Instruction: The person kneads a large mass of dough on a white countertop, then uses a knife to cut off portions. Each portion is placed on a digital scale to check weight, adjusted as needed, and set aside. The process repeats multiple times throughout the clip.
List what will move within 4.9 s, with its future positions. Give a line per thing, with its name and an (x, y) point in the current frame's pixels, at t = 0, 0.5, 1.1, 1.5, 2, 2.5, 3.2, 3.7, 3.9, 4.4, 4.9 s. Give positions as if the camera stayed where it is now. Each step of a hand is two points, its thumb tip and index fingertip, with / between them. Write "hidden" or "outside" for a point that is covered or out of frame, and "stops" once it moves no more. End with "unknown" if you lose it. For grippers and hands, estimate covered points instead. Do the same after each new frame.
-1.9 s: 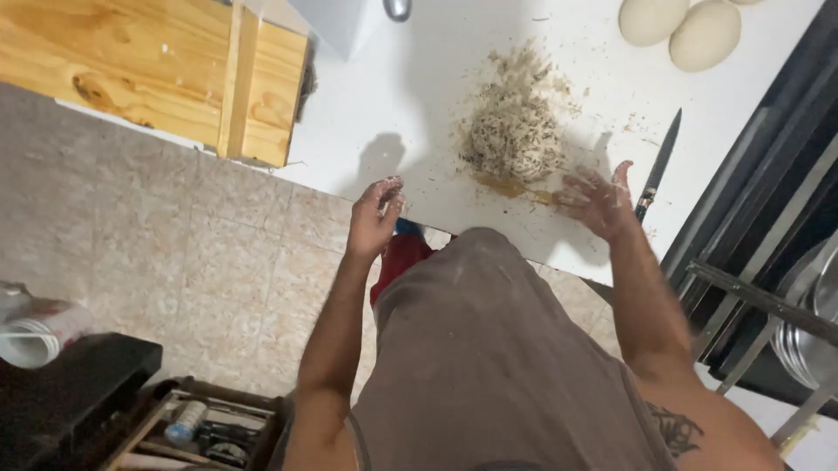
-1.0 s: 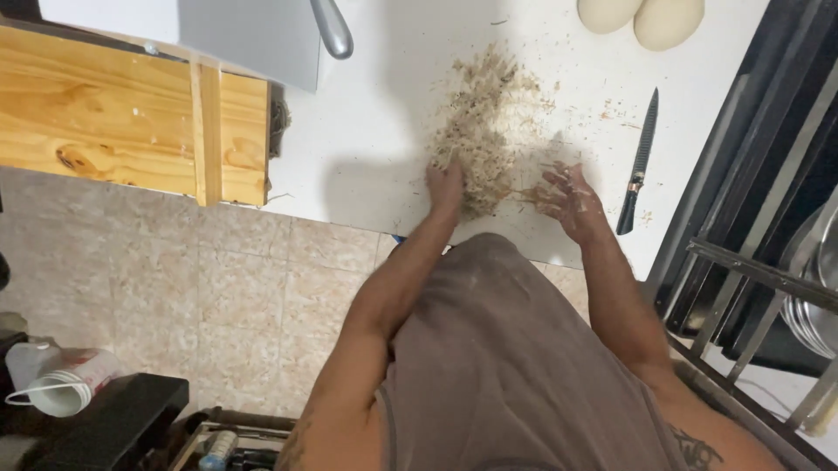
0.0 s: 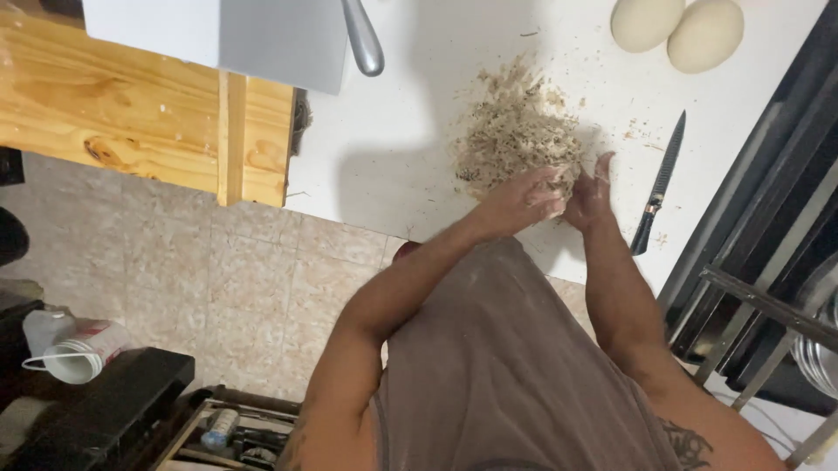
speckled seeded dough: (516, 147) (486, 147) (511, 141) (509, 127) (512, 166) (503, 127) (509, 138) (514, 170) (515, 158) (512, 128) (528, 140)
left hand: (563, 208)/(557, 172) (446, 141)/(449, 135) (414, 179)/(398, 165) (431, 191)/(425, 177) (411, 205)/(411, 193) (378, 218)/(379, 211) (356, 241)/(355, 237) (356, 235)/(354, 228) (345, 251)/(342, 243) (361, 240)/(359, 226) (354, 267)/(350, 259)
right hand: (610, 154)/(560, 148) (489, 148)/(511, 116) (565, 204)/(563, 199) (538, 56)/(545, 63) (522, 221)/(534, 217) (500, 63)/(538, 50) (498, 79)/(528, 59) (519, 217)/(530, 213) (500, 191)/(526, 180) (512, 83)/(523, 85) (631, 123)/(584, 123)

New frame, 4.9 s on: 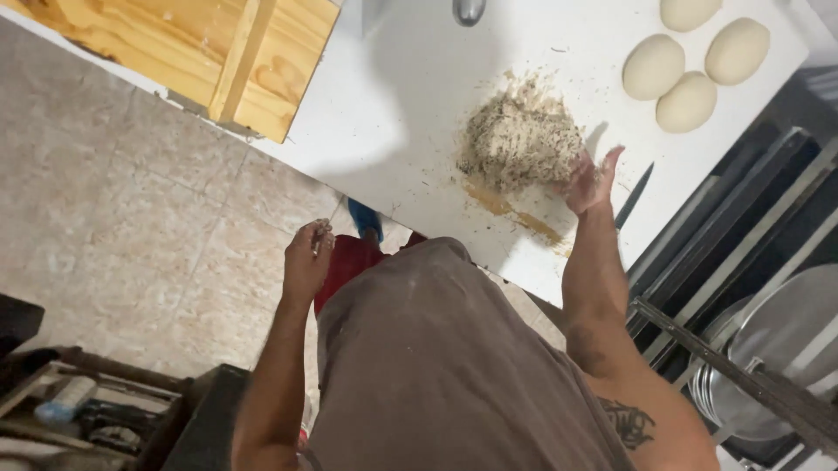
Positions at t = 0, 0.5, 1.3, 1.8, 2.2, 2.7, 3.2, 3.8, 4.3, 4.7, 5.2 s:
speckled seeded dough: (521, 147) (498, 142) (507, 106) (504, 128) (518, 158) (518, 114) (530, 125) (512, 156) (508, 118) (520, 125) (504, 150)
left hand: (329, 235)/(323, 225) (351, 201)/(346, 191) (322, 246)/(316, 236) (326, 237)/(323, 231) (320, 221)/(319, 213) (350, 219)/(346, 207) (342, 233)/(336, 222) (333, 228)/(329, 218) (334, 229)/(333, 217) (352, 217)/(351, 206) (357, 227)/(356, 215)
right hand: (617, 154)/(574, 144) (481, 193)/(486, 201) (506, 149)/(508, 140) (463, 105)/(482, 90) (509, 212)/(530, 209) (530, 37)/(550, 28) (608, 122)/(604, 118) (497, 193)/(502, 206) (536, 42)/(558, 43) (568, 133)/(558, 132) (487, 123)/(502, 119)

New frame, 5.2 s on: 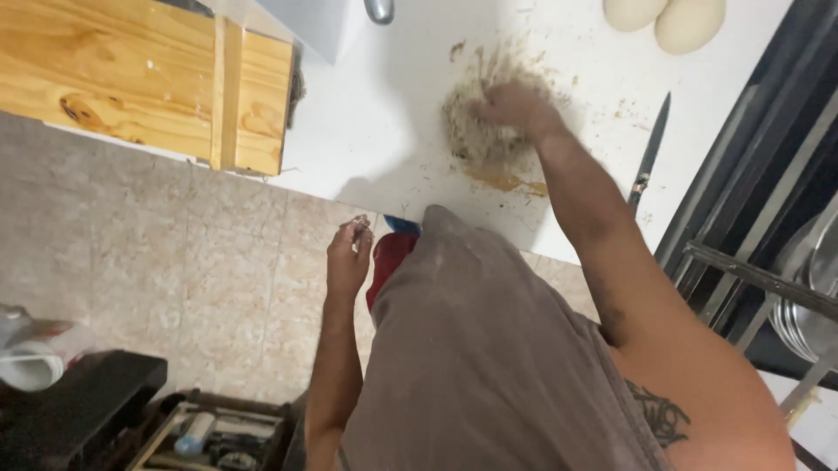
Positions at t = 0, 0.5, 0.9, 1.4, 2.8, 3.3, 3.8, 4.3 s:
speckled seeded dough: (490, 126) (486, 173) (495, 132) (504, 136) (527, 168) (511, 153) stops
left hand: (366, 233)/(365, 222) (346, 232)/(344, 221) (376, 236)/(375, 222) (467, 225)/(451, 200) (525, 211)/(537, 198) (501, 173)/(496, 162) (516, 173)/(528, 166) (534, 200)/(532, 187)
right hand: (466, 104)/(485, 96) (547, 187)/(570, 134) (490, 170)/(494, 122) (505, 180)/(506, 161) (490, 252)/(496, 231) (663, 256)/(598, 164) (662, 251)/(604, 157) (671, 236)/(634, 147)

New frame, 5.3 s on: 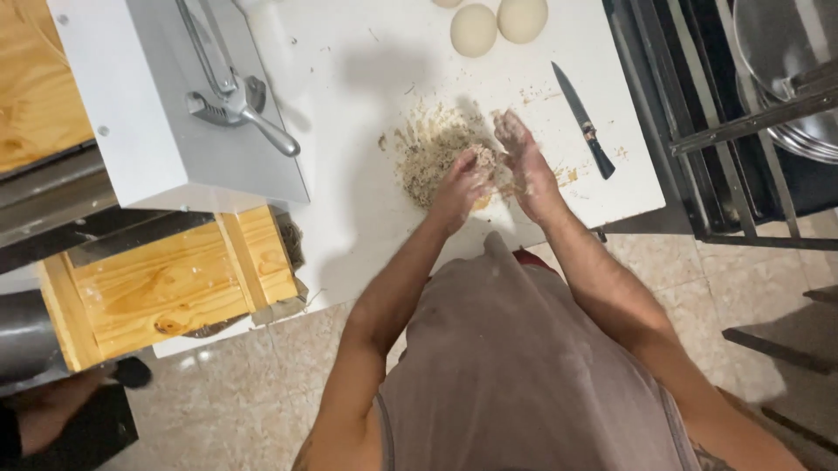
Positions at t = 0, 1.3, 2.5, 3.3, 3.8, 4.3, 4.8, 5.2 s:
speckled seeded dough: (441, 164) (441, 164) (451, 168) (436, 166) (448, 164) (453, 158) stops
left hand: (474, 175)/(473, 156) (428, 173)/(452, 135) (414, 172)/(413, 155) (428, 211)/(418, 193) (505, 183)/(501, 174) (465, 178)/(442, 158) (467, 149)/(453, 132) (454, 173)/(444, 166)
right hand: (539, 143)/(506, 116) (494, 170)/(493, 161) (464, 163)/(479, 143) (514, 130)/(453, 145) (517, 141)/(465, 181) (529, 143)/(526, 138) (583, 161)/(583, 151) (593, 129)/(599, 118)

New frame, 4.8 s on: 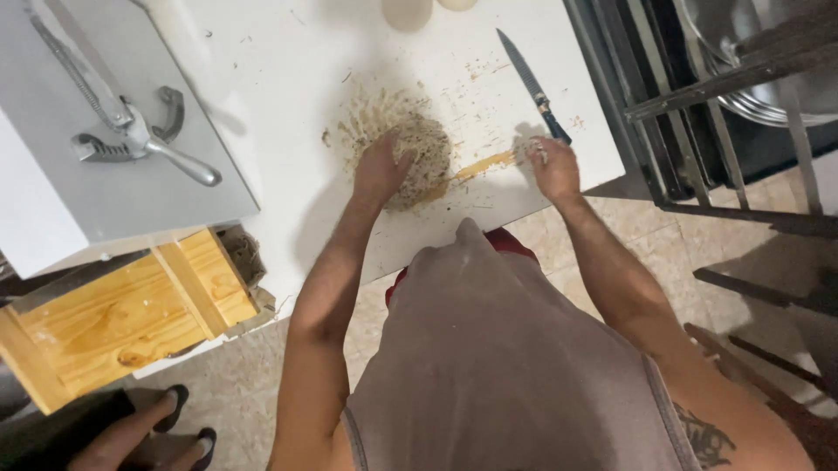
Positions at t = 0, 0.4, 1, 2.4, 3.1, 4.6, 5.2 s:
black-handled knife: (534, 90) (536, 83) (479, 94) (430, 57) (398, 103) (413, 97) (433, 82)
left hand: (411, 152)/(396, 132) (399, 179)/(389, 170) (373, 230)/(367, 225) (353, 255)/(346, 247) (360, 260)/(352, 253) (368, 246)/(361, 241) (367, 250)/(360, 241)
right hand: (533, 150)/(534, 138) (545, 110)/(551, 97) (489, 101)/(484, 88) (443, 65)/(432, 54) (412, 105)/(410, 109) (417, 92)/(418, 102) (438, 80)/(431, 86)

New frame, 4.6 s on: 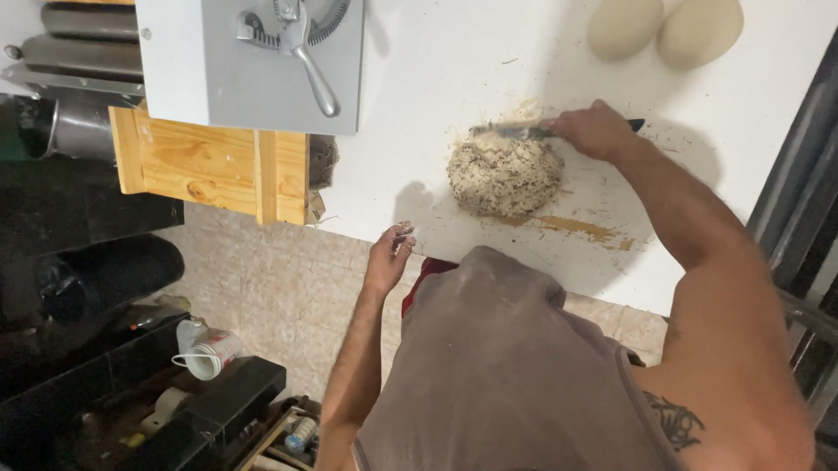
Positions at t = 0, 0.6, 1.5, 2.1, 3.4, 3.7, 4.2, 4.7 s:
speckled seeded dough: (505, 174) (505, 174) (496, 179) (502, 170) (486, 184) stops
black-handled knife: (546, 128) (575, 128) (514, 226) (544, 278) (584, 285) (574, 273) (541, 282) (556, 301)
left hand: (412, 240)/(410, 230) (410, 242)/(409, 230) (500, 201)/(490, 164) (508, 187)/(522, 157) (466, 211)/(486, 172) (404, 197)/(402, 172) (378, 186)/(381, 169) (413, 188)/(418, 179)
right hand: (552, 128)/(548, 134) (580, 131)/(571, 128) (517, 232)/(519, 222) (543, 301)/(551, 282) (581, 312)/(588, 297) (568, 290)/(585, 278) (523, 292)/(552, 280) (541, 313)/(564, 300)

